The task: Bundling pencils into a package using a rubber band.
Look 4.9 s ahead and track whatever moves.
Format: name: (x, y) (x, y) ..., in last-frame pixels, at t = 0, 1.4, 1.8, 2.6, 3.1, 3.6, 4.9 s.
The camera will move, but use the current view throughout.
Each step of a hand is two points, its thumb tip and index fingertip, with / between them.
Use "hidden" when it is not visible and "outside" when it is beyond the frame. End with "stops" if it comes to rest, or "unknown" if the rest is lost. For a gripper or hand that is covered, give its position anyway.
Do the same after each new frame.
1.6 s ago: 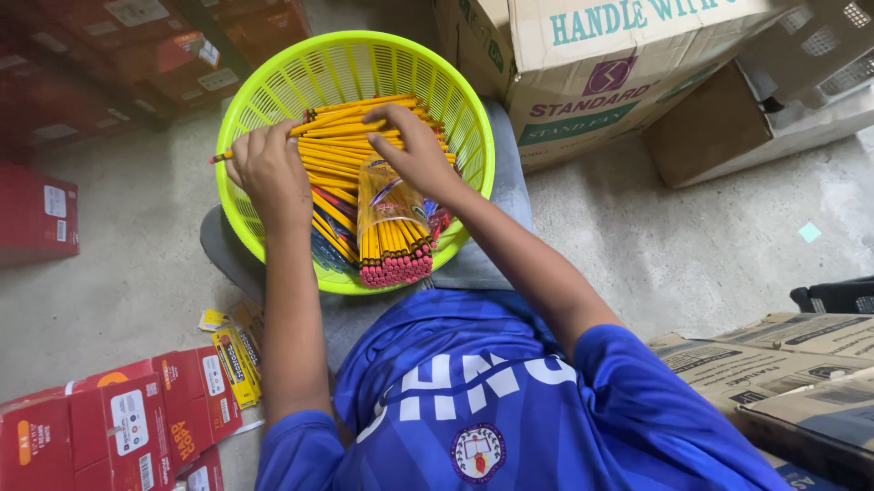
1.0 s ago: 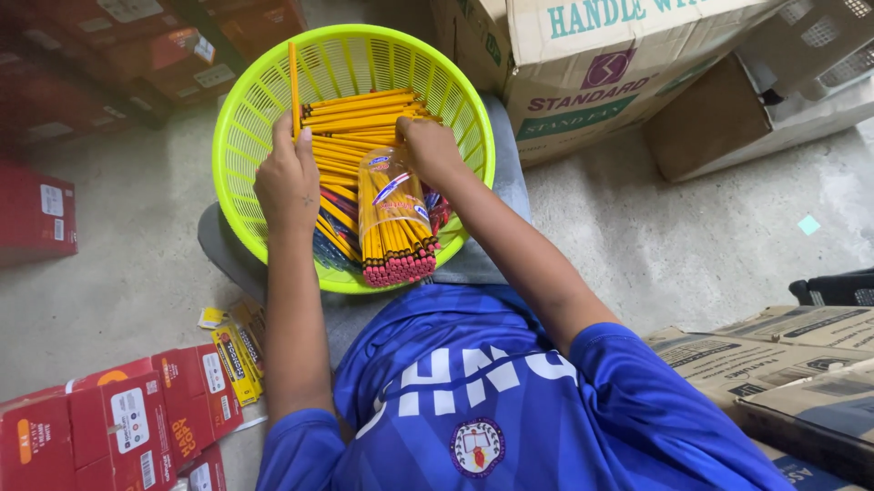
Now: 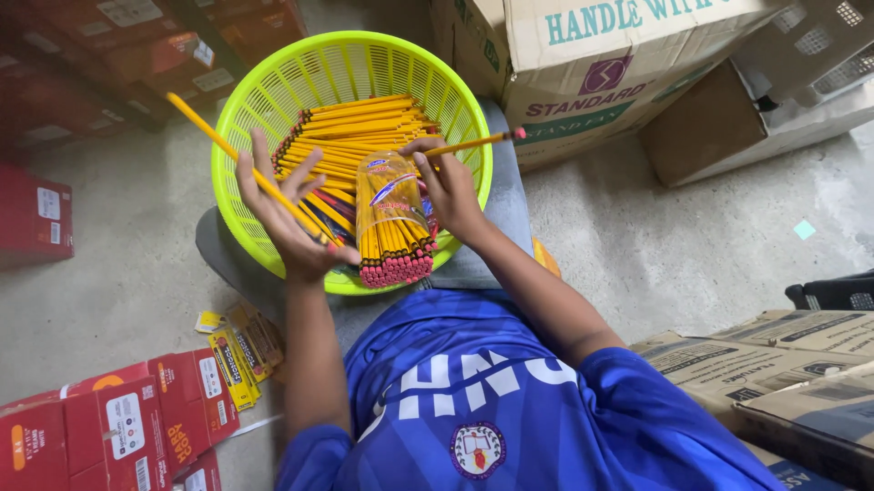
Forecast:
yellow pencil with pink eraser: (254, 173) (357, 236) (353, 297) (373, 233) (374, 226) hidden hidden
yellow pencil with pink eraser: (462, 146) (437, 138) (439, 136) (438, 135) (438, 141) (438, 140) (424, 257)
left hand: (356, 256)/(249, 156) (367, 227)/(369, 226) (341, 292)/(378, 279) (387, 230)/(375, 226) (409, 241)/(381, 225) (398, 247)/(381, 221) (375, 237)/(375, 220)
right hand: (419, 156)/(410, 149) (409, 163)/(402, 164) (409, 163)/(402, 164) (409, 162)/(402, 163) (409, 160)/(400, 165) (408, 161)/(400, 166) (384, 247)/(379, 228)

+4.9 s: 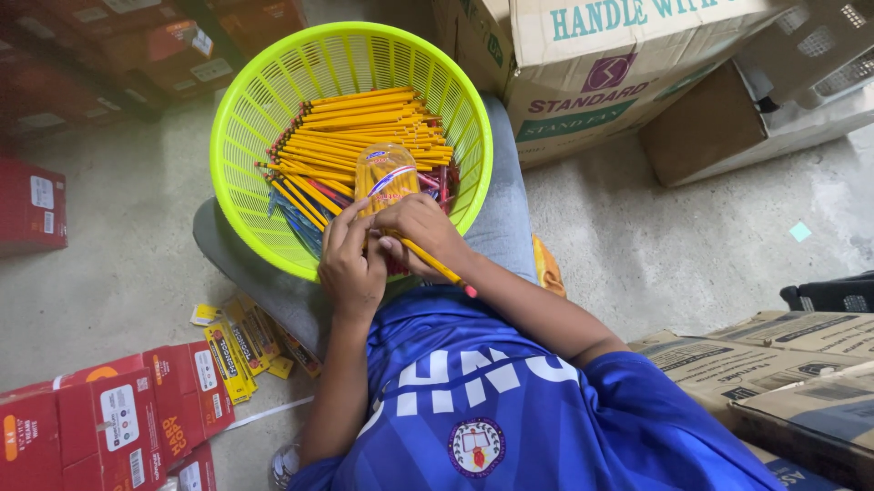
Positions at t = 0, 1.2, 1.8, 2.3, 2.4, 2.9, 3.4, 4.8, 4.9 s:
yellow pencil with pink eraser: (422, 254) (428, 258) (428, 256) (433, 277) (437, 282) (410, 238) hidden hidden hidden
left hand: (373, 233)/(373, 216) (374, 231)/(375, 222) (374, 230)/(374, 219) (377, 229)/(374, 217) (375, 228)/(373, 215) (377, 229)/(376, 218) (391, 232)/(385, 220) (401, 239)/(389, 224) (401, 240)/(388, 224)
right hand: (382, 243)/(378, 224) (381, 236)/(384, 217) (383, 231)/(384, 216) (382, 261)/(382, 220) (381, 270)/(380, 217) (380, 255)/(386, 206) (389, 230)/(382, 206) (393, 224)/(383, 219) (393, 225)/(382, 219)

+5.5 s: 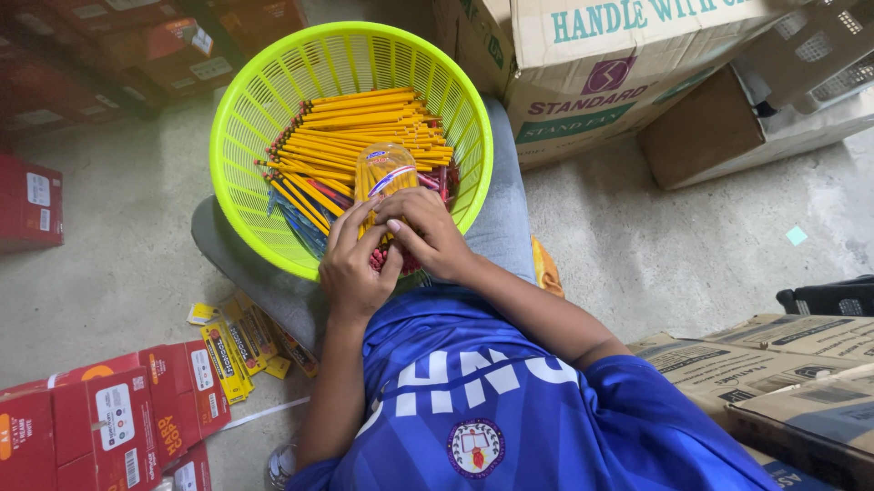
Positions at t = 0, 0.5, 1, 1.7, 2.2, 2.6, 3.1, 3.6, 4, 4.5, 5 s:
yellow pencil with pink eraser: hidden hidden hidden hidden hidden hidden hidden hidden hidden (276, 79) (326, 263)
left hand: (397, 240)/(388, 222) (383, 246)/(386, 225) (378, 247)/(383, 223) (385, 242)/(383, 217) (381, 245)/(381, 220) (384, 243)/(377, 221) (342, 211)/(319, 155) (346, 166)/(343, 129) (330, 146)/(331, 138) (282, 96)/(298, 72) (314, 269)/(337, 257)
right hand: (392, 226)/(381, 217) (397, 235)/(382, 217) (403, 241)/(380, 218) (403, 241)/(380, 221) (406, 240)/(380, 220) (389, 245)/(377, 219) (407, 138)/(410, 108) (371, 130)/(375, 121) (400, 121)/(393, 112) (391, 101)/(390, 97) (427, 52)/(439, 22)

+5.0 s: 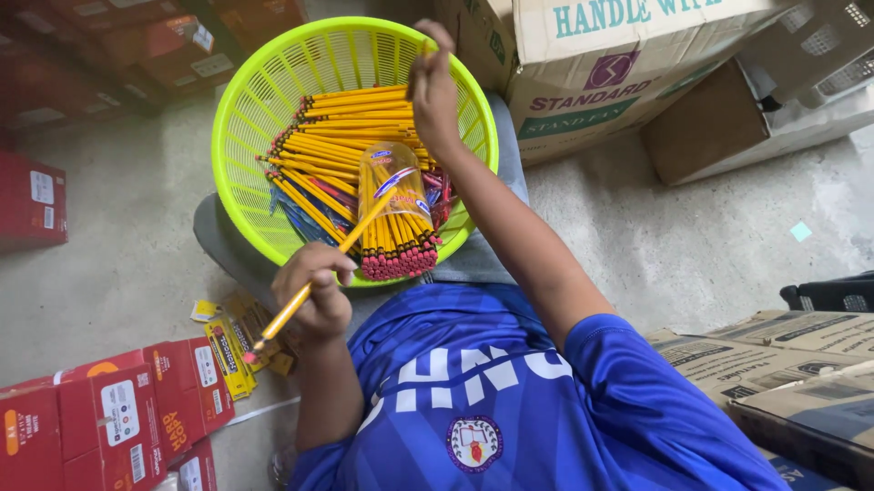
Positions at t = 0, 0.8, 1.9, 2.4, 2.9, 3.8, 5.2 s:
yellow pencil with pink eraser: (325, 270) (339, 296) hidden hidden hidden hidden hidden
yellow pencil with pink eraser: (425, 61) (416, 145) (514, 143) (481, 260) (449, 274) (426, 255) (426, 268)
left hand: (313, 277)/(337, 263) (345, 294)/(362, 267) (409, 251)/(379, 235) (386, 231)/(381, 222) (377, 239)/(374, 209) (436, 267)/(424, 245) (442, 265)/(427, 252)
right hand: (426, 54)/(439, 24) (392, 147)/(389, 131) (486, 94)/(478, 87) (437, 235)/(411, 224) (400, 257)/(390, 247) (392, 250)/(390, 231) (392, 255)/(398, 236)

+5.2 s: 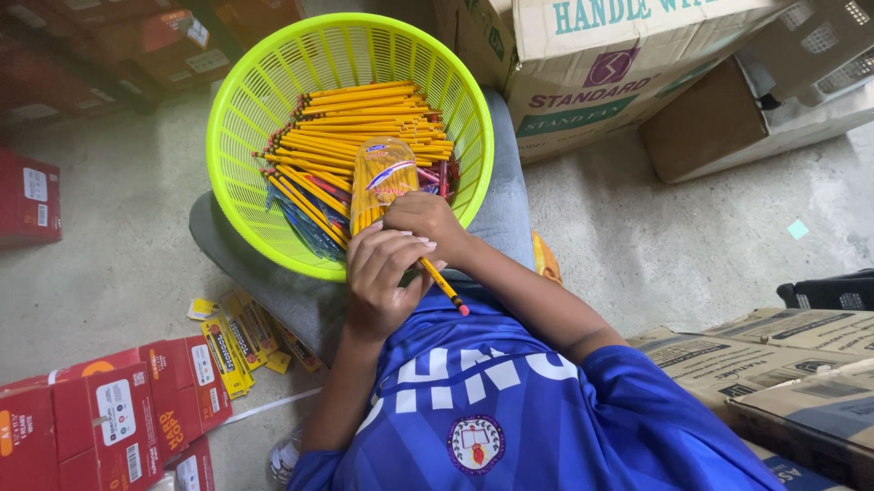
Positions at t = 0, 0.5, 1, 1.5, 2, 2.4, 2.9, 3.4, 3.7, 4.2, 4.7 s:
yellow pencil with pink eraser: (425, 262) (427, 265) (426, 261) (412, 247) (413, 247) (411, 246) hidden hidden hidden hidden hidden
left hand: (441, 259)/(426, 246) (449, 283)/(439, 261) (439, 274)/(436, 266) (433, 268)/(431, 257) (454, 283)/(435, 260) (455, 287)/(436, 263) (428, 262)/(423, 247) (417, 257)/(415, 240) (397, 243)/(392, 226) (338, 236)/(347, 194) (319, 223)/(344, 185)
right hand: (391, 249)/(397, 231) (388, 246)/(381, 230) (388, 244)/(379, 231) (388, 247)/(381, 232) (389, 252)/(381, 233) (389, 248)/(381, 231) (397, 275)/(391, 236) (390, 279)/(383, 238) (387, 247)/(378, 227) (369, 263)/(349, 234) (370, 259)/(362, 209)

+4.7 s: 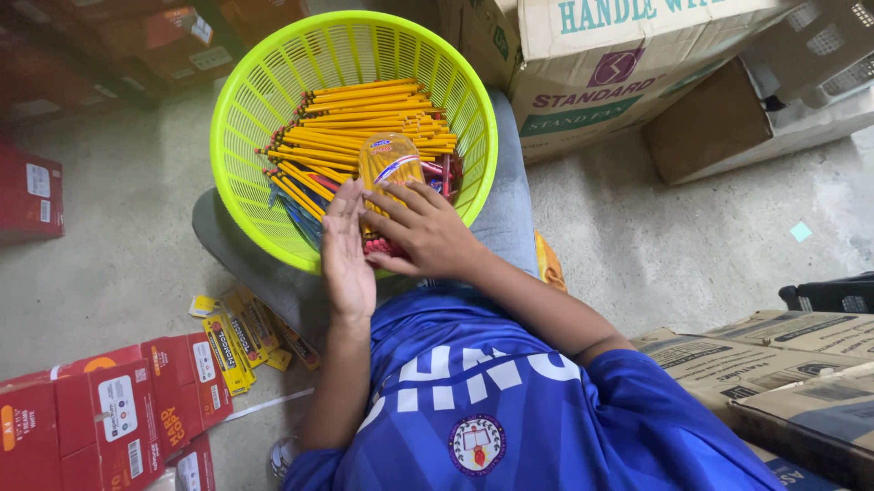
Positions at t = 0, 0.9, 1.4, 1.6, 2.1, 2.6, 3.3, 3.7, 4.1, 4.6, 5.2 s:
yellow pencil with pink eraser: hidden hidden hidden hidden (430, 57) (497, 215) (427, 241) (423, 230) hidden hidden hidden
yellow pencil with pink eraser: hidden hidden hidden hidden hidden (318, 57) (320, 68) (308, 55) (285, 66) (300, 251) (353, 280)
left hand: (321, 222)/(345, 184) (367, 131)/(357, 104) (326, 135)/(331, 118) (325, 133)/(331, 119) (329, 139)/(334, 129) (316, 81)/(308, 76) (319, 84)/(311, 67) (311, 81)/(305, 45) (270, 73)/(287, 50) (316, 228)/(328, 229) (367, 250)/(382, 257)
right hand: (372, 259)/(363, 209) (377, 129)/(367, 96) (397, 118)/(388, 103) (389, 130)/(389, 114) (394, 68)/(399, 64) (447, 212)/(424, 200) (399, 223)/(391, 213) (396, 222)/(393, 214) (397, 225)/(392, 222) (399, 220)/(396, 216) (400, 220)/(398, 216)

